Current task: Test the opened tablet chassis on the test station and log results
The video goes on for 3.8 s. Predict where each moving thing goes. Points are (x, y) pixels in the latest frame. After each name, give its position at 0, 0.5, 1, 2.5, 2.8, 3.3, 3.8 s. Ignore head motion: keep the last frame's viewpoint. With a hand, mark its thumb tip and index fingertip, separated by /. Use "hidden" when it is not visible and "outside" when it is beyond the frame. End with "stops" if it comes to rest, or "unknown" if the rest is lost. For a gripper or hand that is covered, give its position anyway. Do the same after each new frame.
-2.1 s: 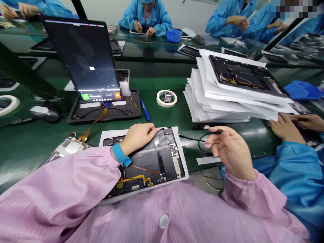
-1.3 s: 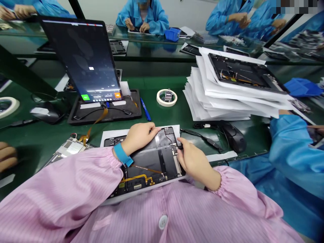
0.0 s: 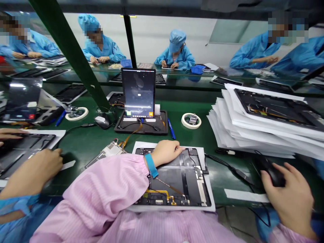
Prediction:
opened black tablet chassis on white sheet: (171, 178) (171, 178) (171, 178) (171, 178) (171, 178) (171, 178) (163, 175)
blue pen: (171, 130) (171, 130) (169, 125) (217, 167) (222, 165) (166, 131) (166, 131)
black USB adapter cable: (229, 166) (238, 171) hidden hidden hidden hidden hidden
orange flex ribbon cable: (132, 135) (132, 135) (132, 135) (143, 163) (144, 164) (145, 157) (144, 136)
left hand: (185, 147)/(177, 151) (184, 150)/(175, 153) (148, 122)/(148, 123) (150, 166)/(147, 170) (148, 166)/(149, 169) (153, 162)/(151, 165) (151, 135)/(150, 136)
right hand: (264, 170)/(274, 160) (205, 175)/(203, 178) (171, 130)/(171, 123) (196, 161)/(200, 165) (198, 157)/(202, 162) (183, 104)/(187, 98) (169, 150)/(175, 149)

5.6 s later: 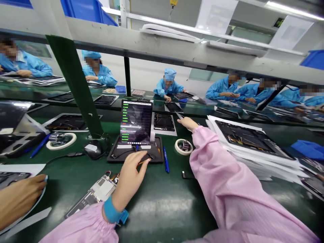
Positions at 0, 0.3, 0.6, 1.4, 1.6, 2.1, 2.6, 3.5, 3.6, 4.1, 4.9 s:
opened black tablet chassis on white sheet: (181, 118) (175, 126) (183, 140) (196, 200) (172, 205) (162, 207) (166, 212) stops
black charging cable: (189, 175) (189, 175) (189, 175) (189, 175) (189, 175) (189, 175) (189, 175) (189, 175) (189, 175) (189, 175) (204, 184)
orange flex ribbon cable: (143, 161) (131, 173) (131, 173) (131, 173) (133, 166) (140, 185) (141, 192) (142, 193) (143, 192) (138, 190) hidden
left hand: (148, 161)/(150, 155) (174, 154)/(176, 154) (185, 141)/(185, 141) (133, 180)/(132, 168) (132, 170)/(134, 168) (147, 189)/(149, 192) (146, 194)/(150, 197) (149, 195)/(150, 198) (148, 195)/(150, 198) (141, 145)/(139, 136) (172, 175)/(167, 176)
right hand: (177, 120)/(180, 121) (181, 134)/(182, 136) (192, 171)/(183, 160) (216, 188)/(205, 174) (199, 197)/(189, 187) (160, 199)/(158, 194) (151, 196)/(153, 197) (151, 195)/(154, 197) (152, 195)/(154, 196) (154, 192)/(153, 191) (207, 185)/(207, 186)

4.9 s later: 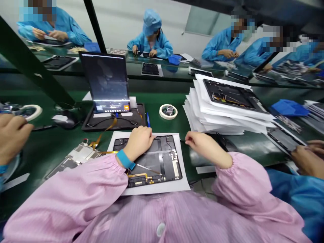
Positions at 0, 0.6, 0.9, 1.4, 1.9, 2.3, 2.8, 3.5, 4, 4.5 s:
black charging cable: (184, 140) (186, 146) (184, 160) (184, 159) (182, 160) (183, 160) (186, 159) (185, 159) (184, 159) (186, 154)
left hand: (154, 136)/(149, 137) (159, 139)/(152, 143) (159, 139)/(152, 143) (159, 138)/(152, 143) (160, 138)/(153, 142) (160, 137)/(152, 141) (159, 138)/(151, 142) (159, 138)/(151, 142) (159, 139)/(152, 142) (159, 134)/(154, 136)
right hand: (186, 141)/(186, 141) (188, 145)/(185, 145) (183, 160)/(180, 159) (184, 160)/(181, 160) (182, 162)/(178, 159) (182, 160)/(178, 158) (189, 160)/(184, 158) (188, 159)/(183, 157) (185, 159)/(182, 157) (183, 156)/(181, 153)

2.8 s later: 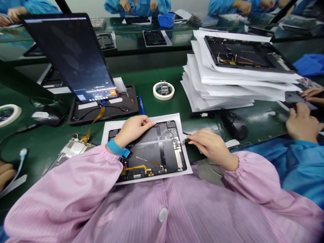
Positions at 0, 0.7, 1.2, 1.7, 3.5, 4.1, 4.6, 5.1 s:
black charging cable: (188, 140) (187, 141) (186, 141) (187, 136) (184, 132) (184, 132) stops
left hand: (155, 122)/(148, 128) (156, 123)/(148, 128) (156, 123)/(149, 128) (155, 119)/(150, 121) unknown
right hand: (191, 142)/(185, 140) (189, 141)/(184, 140) (187, 141)/(184, 140) (184, 139)/(183, 136) (184, 136)/(182, 131) stops

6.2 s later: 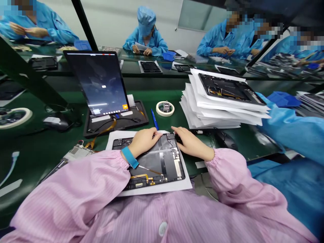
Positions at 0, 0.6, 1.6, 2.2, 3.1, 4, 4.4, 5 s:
black computer mouse: (226, 141) (226, 141) (226, 141) (228, 142) (234, 143) (225, 142) stops
black USB adapter cable: hidden hidden (193, 170) (198, 169) (198, 169) (211, 157) (198, 147) (199, 147)
right hand: (176, 142)/(170, 128) (177, 119)/(172, 112) (180, 150)/(179, 151) (231, 141)/(233, 135) (227, 140)/(239, 132) (204, 136)/(204, 145) (181, 150)/(178, 146) (182, 149)/(180, 142)

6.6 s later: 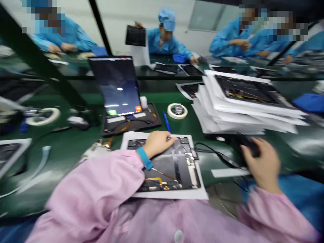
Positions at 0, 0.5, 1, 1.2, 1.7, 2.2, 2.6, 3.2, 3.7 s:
blue pen: (167, 122) (167, 122) (167, 122) (167, 122) (167, 122) (165, 116) (201, 107) (207, 144) (204, 147)
black USB adapter cable: (215, 153) (215, 153) (215, 153) (195, 149) hidden hidden hidden hidden hidden
orange flex ribbon cable: hidden hidden hidden hidden hidden (129, 156) (129, 156) (139, 152) (137, 153)
left hand: (177, 139)/(168, 142) (178, 137)/(168, 141) (177, 137)/(168, 141) (177, 137)/(168, 141) (177, 138)/(169, 142) (121, 102)/(119, 97) (113, 111)/(108, 110) (149, 157)/(143, 156) (140, 157)/(140, 159)

